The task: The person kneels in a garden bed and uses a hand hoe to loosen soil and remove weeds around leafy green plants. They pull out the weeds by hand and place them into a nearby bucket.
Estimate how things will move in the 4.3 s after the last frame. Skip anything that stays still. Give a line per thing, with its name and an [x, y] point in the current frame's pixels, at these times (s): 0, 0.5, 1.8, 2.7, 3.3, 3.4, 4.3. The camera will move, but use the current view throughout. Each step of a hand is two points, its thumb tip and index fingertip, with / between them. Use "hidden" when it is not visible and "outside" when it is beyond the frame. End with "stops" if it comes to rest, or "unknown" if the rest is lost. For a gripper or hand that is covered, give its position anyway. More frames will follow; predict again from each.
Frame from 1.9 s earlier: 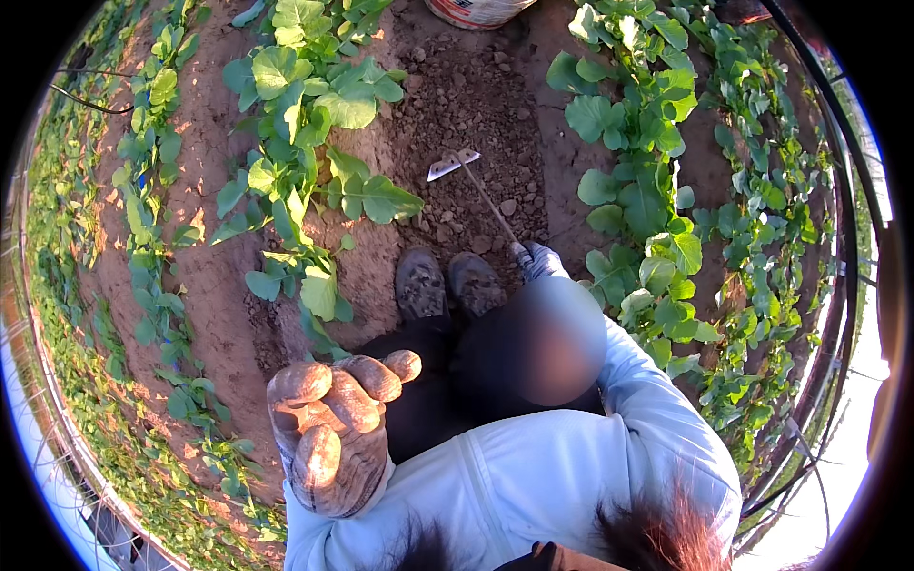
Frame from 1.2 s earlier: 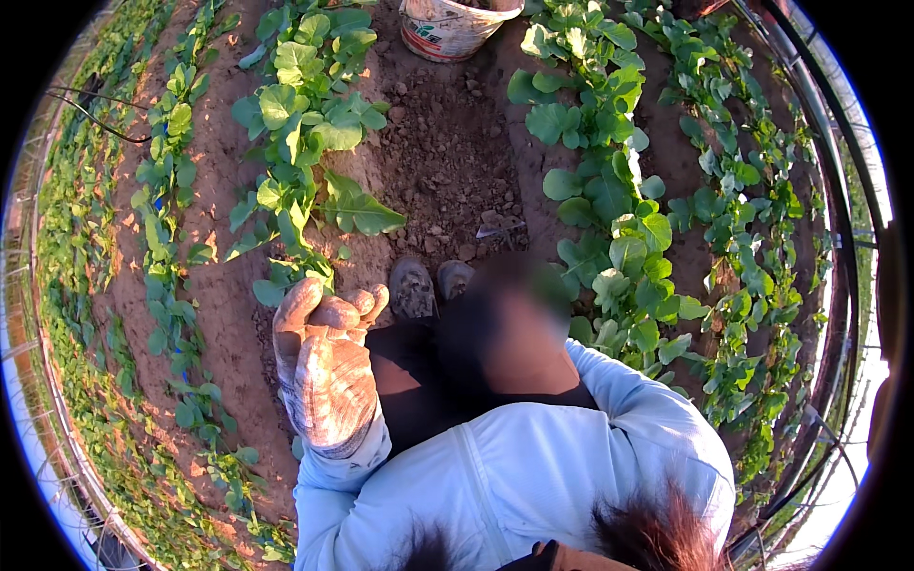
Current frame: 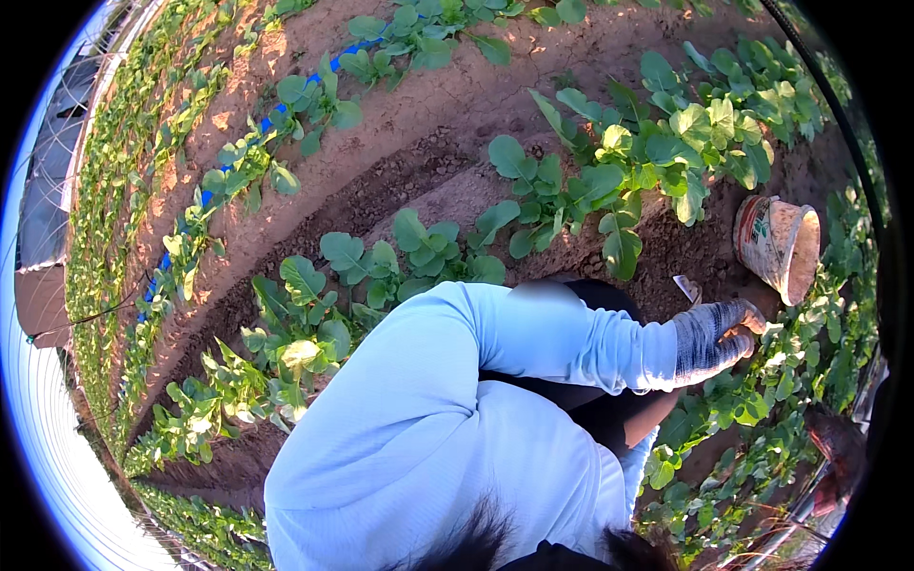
metal hand hoe: [691, 293] [791, 331] [503, 121] [468, 144] [390, 195] [388, 196] [462, 132]
left hand: [747, 342]/[756, 329] [734, 326]/[740, 304] [482, 142]/[478, 134] [447, 161]/[439, 152] [364, 229]/[354, 214] [369, 216]/[357, 199] [451, 152]/[446, 143]
right hand: [671, 366]/[664, 365] [760, 371]/[771, 338] [696, 284]/[699, 270] [674, 286]/[674, 276] [657, 290]/[657, 279] [656, 290]/[656, 278] [666, 287]/[666, 274]

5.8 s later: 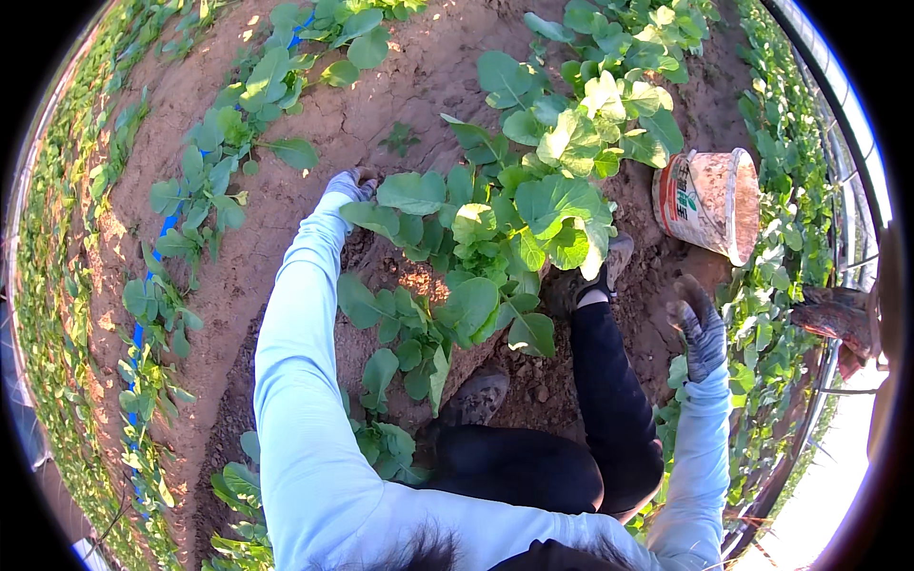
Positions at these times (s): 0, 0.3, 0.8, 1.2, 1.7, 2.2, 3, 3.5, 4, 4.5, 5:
metal hand hoe: hidden hidden hidden hidden hidden [265, 369] [265, 369] [265, 369] [265, 369] [283, 345] [296, 329]
small leafy green weed: [398, 138] [398, 138] [385, 138] [372, 138] [353, 138] [506, 339] [786, 221] hidden hidden hidden hidden
left hand: [372, 184]/[371, 176] [388, 169]/[401, 153] [387, 140]/[385, 140] [379, 143]/[373, 142] [349, 131]/[345, 129] [474, 330]/[478, 299] [456, 370]/[458, 324] [418, 398]/[422, 358] [267, 341]/[263, 330] [282, 365]/[270, 361] [266, 360]/[261, 359]
right hand: [684, 304]/[688, 279] [655, 347]/[656, 332] [654, 340]/[649, 329] [654, 340]/[648, 332] [641, 345]/[639, 329] [519, 339]/[511, 299] [795, 244]/[790, 235] [665, 338]/[656, 320] [646, 334]/[639, 319] [634, 333]/[626, 320] [617, 336]/[609, 325]

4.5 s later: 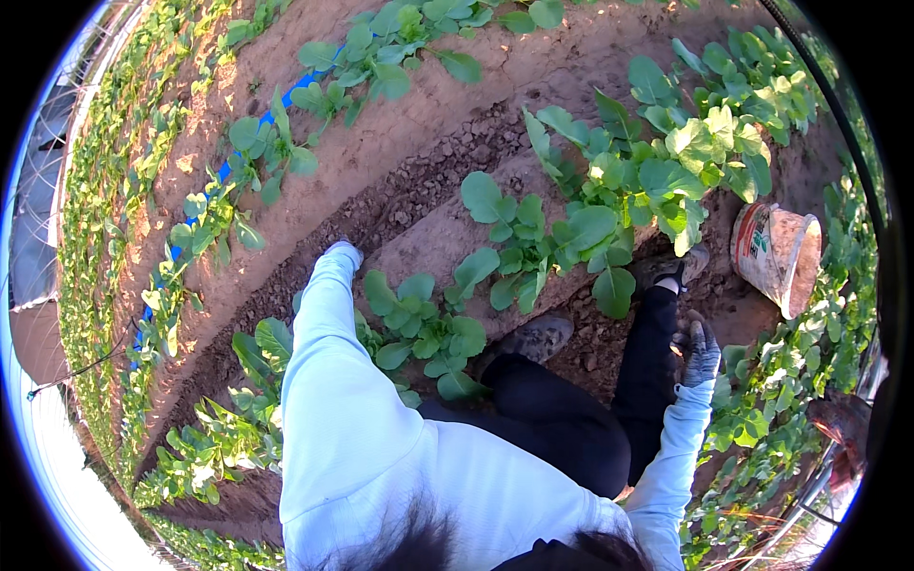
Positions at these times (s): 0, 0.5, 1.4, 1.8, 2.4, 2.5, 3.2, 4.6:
metal hand hoe: [378, 227] [386, 225] [469, 144] [562, 95] [502, 124] [477, 136] [427, 171] [324, 265]
left hand: [359, 252]/[346, 246] [342, 245]/[335, 243] [436, 177]/[423, 168] [539, 116]/[521, 103] [474, 146]/[463, 139] [463, 158]/[449, 152] [395, 204]/[382, 195] [306, 297]/[294, 291]
right hand: [695, 323]/[691, 313] [682, 321]/[676, 311] [678, 323]/[671, 314] [689, 330]/[683, 322] [686, 328]/[679, 320] [683, 330]/[678, 321] [677, 330]/[670, 323] [685, 323]/[680, 313]

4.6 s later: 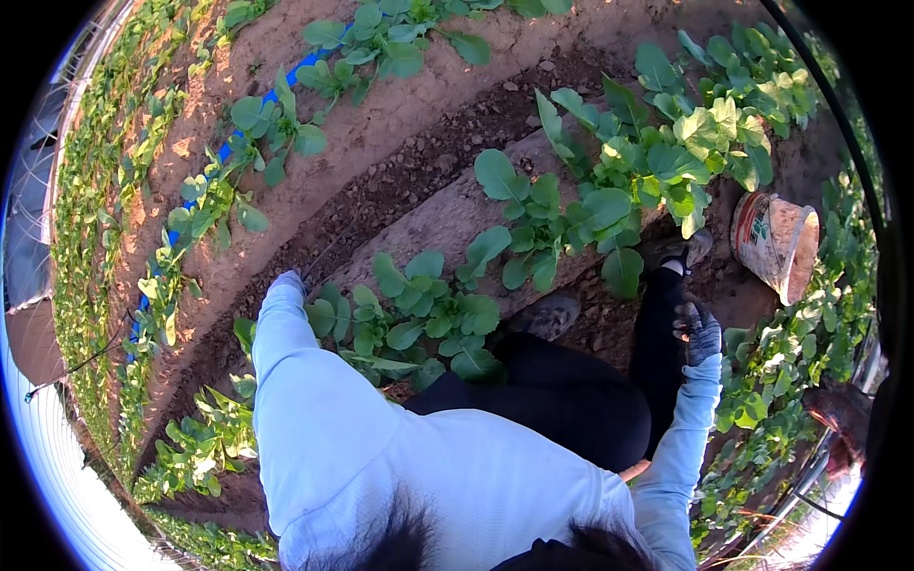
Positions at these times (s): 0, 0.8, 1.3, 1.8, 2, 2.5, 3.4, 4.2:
metal hand hoe: [328, 247] [392, 160] [399, 161] [414, 175] [411, 168] [471, 137] [310, 194] [748, 343]
left hand: [309, 281]/[297, 275] [372, 200]/[355, 195] [378, 194]/[362, 191] [388, 208]/[373, 201] [388, 205]/[369, 196] [457, 167]/[435, 169] [325, 260]/[332, 264] [679, 387]/[700, 323]
right hand: [690, 304]/[685, 295] [694, 309]/[687, 299] [689, 309]/[684, 300] [685, 310]/[679, 302] [685, 308]/[679, 300] [687, 311]/[681, 302] [739, 428]/[743, 400] [702, 384]/[682, 362]

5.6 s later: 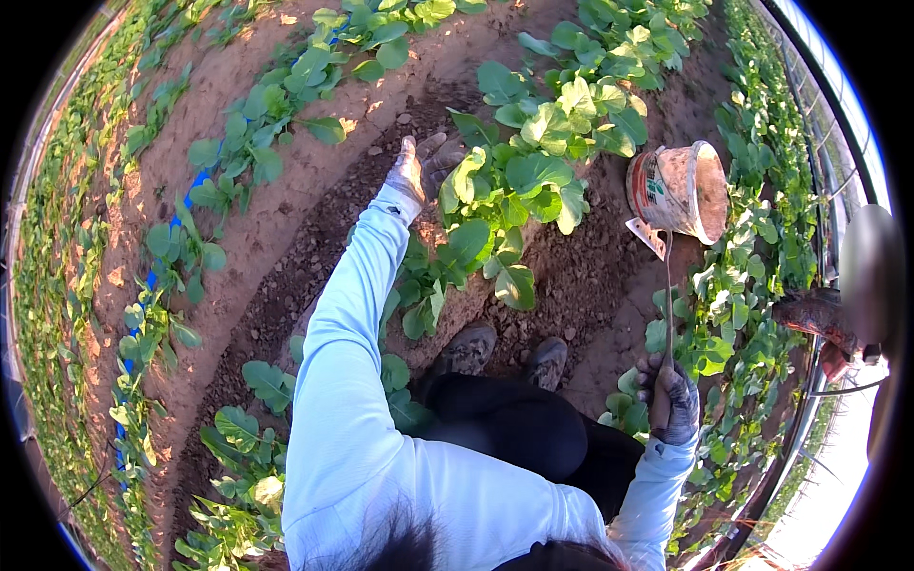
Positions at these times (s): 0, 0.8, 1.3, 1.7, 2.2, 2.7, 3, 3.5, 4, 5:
metal hand hoe: [668, 300] [664, 302] [664, 298] [665, 295] [673, 306] [679, 323] [639, 320] [651, 330] [666, 315] [614, 250]
tiny thin-rooted weed: hidden hidden hidden hidden hidden [489, 143] [673, 195] hidden hidden hidden
left hand: [405, 137]/[440, 139] [436, 146]/[442, 157] [452, 156]/[446, 167] [446, 163]/[444, 158] [428, 156]/[428, 148] [479, 148]/[478, 140] [674, 195]/[671, 191] [713, 199]/[713, 183] [662, 453]/[670, 438] [590, 444]/[611, 430]
right hand: [672, 373]/[656, 359] [675, 370]/[654, 359] [677, 366]/[655, 356] [680, 368]/[656, 358] [686, 373]/[661, 363] [670, 392]/[653, 377] [622, 398]/[616, 392] [628, 394]/[621, 401] [636, 367]/[622, 365] [597, 284]/[588, 284]

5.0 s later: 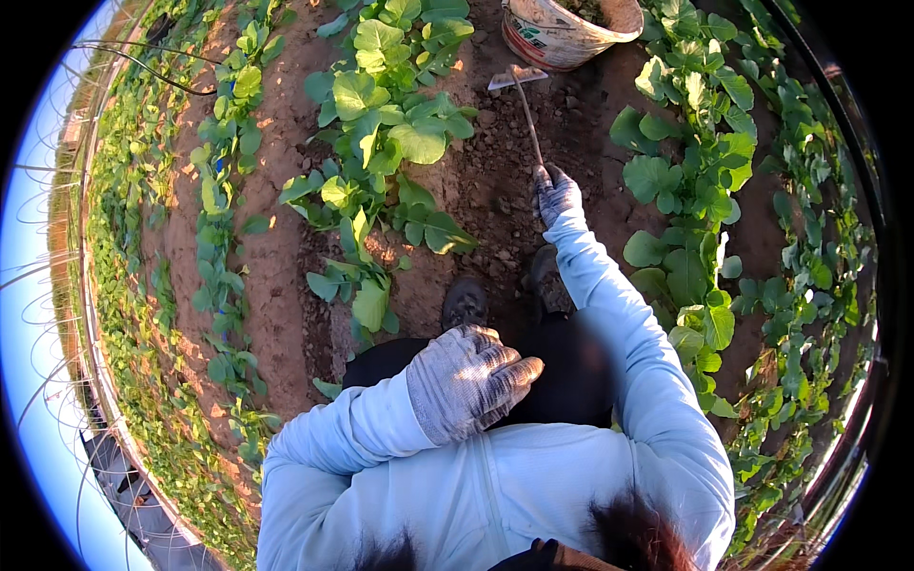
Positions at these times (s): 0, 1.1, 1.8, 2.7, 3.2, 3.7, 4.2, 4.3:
metal hand hoe: [530, 126] [569, 134] [542, 166] [619, 222] [625, 273] [632, 289] [670, 300] [677, 299]
left hand: [513, 388]/[534, 363] [519, 386]/[536, 360] [557, 339]/[544, 329] [550, 298]/[558, 296] [544, 321]/[544, 304] [538, 320]/[537, 303] [563, 342]/[563, 322] [565, 351]/[569, 331]
right hand: [537, 171]/[532, 176] [585, 173]/[579, 181] [597, 227]/[593, 226] [637, 290]/[643, 262] [632, 328]/[639, 304] [641, 323]/[635, 303] [669, 358]/[666, 335] [677, 365]/[675, 339]

